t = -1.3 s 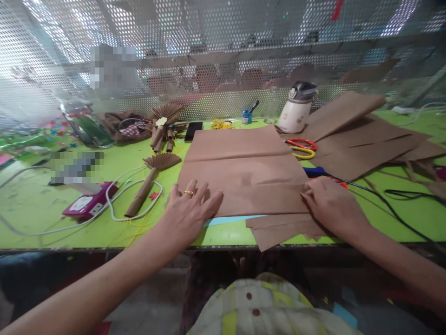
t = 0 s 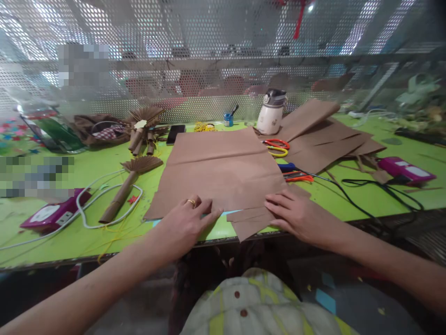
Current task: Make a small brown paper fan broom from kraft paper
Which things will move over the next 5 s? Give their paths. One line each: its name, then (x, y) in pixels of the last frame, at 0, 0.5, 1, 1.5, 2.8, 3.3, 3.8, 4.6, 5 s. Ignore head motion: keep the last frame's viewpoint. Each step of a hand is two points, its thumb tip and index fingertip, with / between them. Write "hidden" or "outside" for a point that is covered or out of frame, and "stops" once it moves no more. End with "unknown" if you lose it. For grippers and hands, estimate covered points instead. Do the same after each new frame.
orange and black utility knife: (298, 178) (298, 178) (298, 178) (298, 178) (301, 172) (315, 174) (315, 173) (318, 174) (315, 193)
left hand: (199, 225)/(222, 211) (170, 231)/(199, 216) unknown
right hand: (272, 223)/(265, 207) (294, 216)/(288, 205) (293, 215)/(288, 205) (296, 206)/(290, 203) (317, 176)/(308, 170) (334, 176)/(324, 169) (331, 174)/(321, 167) (331, 176)/(321, 171) (331, 195)/(316, 189)

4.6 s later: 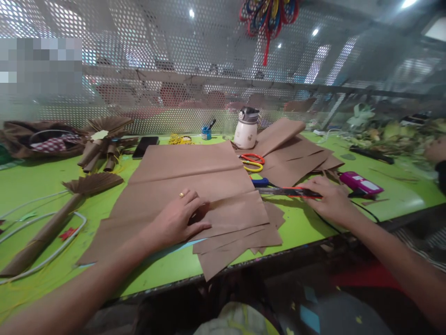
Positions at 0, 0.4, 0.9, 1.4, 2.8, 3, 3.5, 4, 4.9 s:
orange and black utility knife: (293, 193) (291, 213) (293, 219) (294, 220) (276, 226) (281, 230) (277, 231) (265, 229) (253, 239)
left hand: (211, 225)/(209, 208) (210, 222)/(218, 207) (209, 222)/(218, 214) (210, 228)/(218, 213) (209, 222)/(218, 214) (209, 222)/(219, 214) (210, 222)/(218, 215) (209, 222)/(218, 214) (210, 223)/(219, 210)
right hand: (304, 194)/(295, 189) (305, 215)/(291, 208) (300, 225)/(286, 211) (304, 228)/(289, 214) (281, 233)/(271, 219) (290, 238)/(277, 222) (287, 239)/(275, 224) (270, 238)/(261, 224) (265, 245)/(255, 233)

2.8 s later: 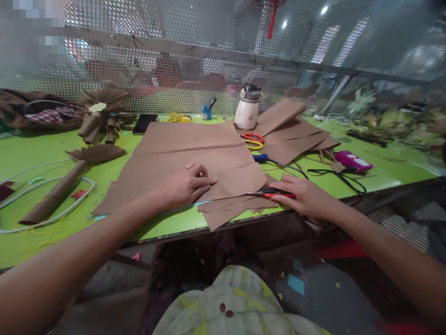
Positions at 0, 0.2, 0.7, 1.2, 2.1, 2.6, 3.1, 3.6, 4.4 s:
orange and black utility knife: (272, 193) (276, 196) (272, 197) (262, 195) (251, 202) (231, 203) (223, 205) (224, 208) (215, 211)
left hand: (210, 188)/(218, 184) (210, 188)/(218, 184) (211, 188)/(218, 184) (210, 189)/(218, 184) (211, 189)/(219, 180) (211, 185)/(219, 176) (211, 185)/(219, 177) (183, 198)/(189, 200) (177, 198)/(191, 194)
right hand: (275, 198)/(267, 188) (283, 202)/(273, 191) (281, 203)/(270, 192) (266, 201)/(258, 192) (261, 206)/(252, 198) (239, 208)/(234, 200) (230, 211)/(226, 202) (229, 213)/(226, 204) (221, 213)/(216, 206)

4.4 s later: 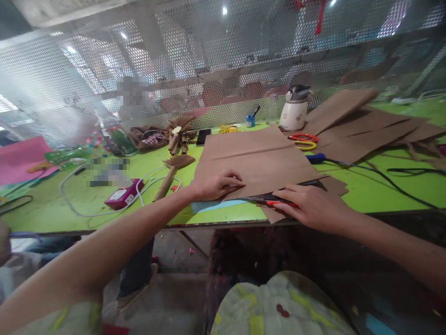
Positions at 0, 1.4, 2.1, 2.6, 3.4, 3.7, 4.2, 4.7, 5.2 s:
large brown kraft paper sheet: (249, 162) (253, 164) (254, 164) (254, 165) (254, 165) (254, 164) (237, 165) stops
orange and black utility knife: (270, 202) (276, 201) (253, 206) (236, 209) (219, 213) (210, 228) (345, 160) (324, 162) (331, 165)
left hand: (237, 189)/(247, 187) (230, 192)/(238, 191) (230, 193)/(238, 191) (230, 194)/(239, 192) (230, 194)/(238, 190) (231, 193)/(238, 191) (231, 197)/(238, 184) (235, 186)/(238, 181) (236, 182)/(235, 179)
right hand: (277, 204)/(271, 198) (284, 205)/(277, 198) (259, 210)/(255, 204) (240, 213)/(243, 211) (221, 216)/(228, 213) (214, 226)/(220, 223) (347, 171)/(343, 157) (313, 165)/(309, 161) (273, 184)/(278, 178)

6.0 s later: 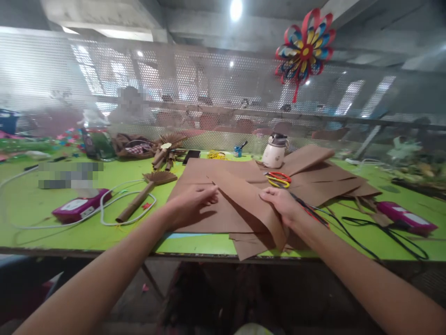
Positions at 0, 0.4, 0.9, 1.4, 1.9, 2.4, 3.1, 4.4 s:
narrow brown kraft paper strip: (247, 200) (238, 201) (227, 204) (224, 190) (231, 173) (228, 176) (230, 179) (223, 181)
left hand: (218, 204)/(219, 196) (232, 200)/(233, 197) (224, 199)/(218, 185) (223, 193)/(225, 195) (223, 186)/(233, 188) (230, 196)/(234, 190) (230, 197)/(235, 194) (223, 187)/(230, 191)
right hand: (258, 195)/(260, 197) (240, 193)/(237, 191) (244, 218)/(226, 205) (230, 205)/(227, 210) (231, 198)/(232, 191) (235, 187)/(238, 191) (234, 195)/(240, 202) (233, 202)/(238, 210)

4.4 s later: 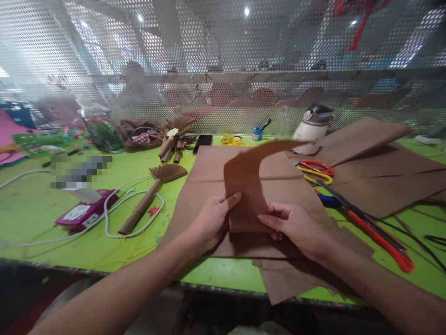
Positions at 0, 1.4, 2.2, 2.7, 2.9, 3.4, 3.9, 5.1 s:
narrow brown kraft paper strip: (244, 184) (247, 186) (258, 192) (254, 194) stops
left hand: (244, 195)/(253, 196) (247, 200)/(254, 202) (248, 213)/(245, 197) (260, 240)/(255, 242) (263, 246)/(258, 241) (250, 226)/(251, 231) (249, 237)/(250, 234) (245, 244)/(251, 220)
right hand: (258, 216)/(265, 224) (272, 204)/(270, 199) (260, 210)/(263, 180) (263, 211)/(263, 179) (268, 208)/(265, 186) (270, 247)/(249, 235) (270, 254)/(251, 236) (277, 264)/(252, 247)

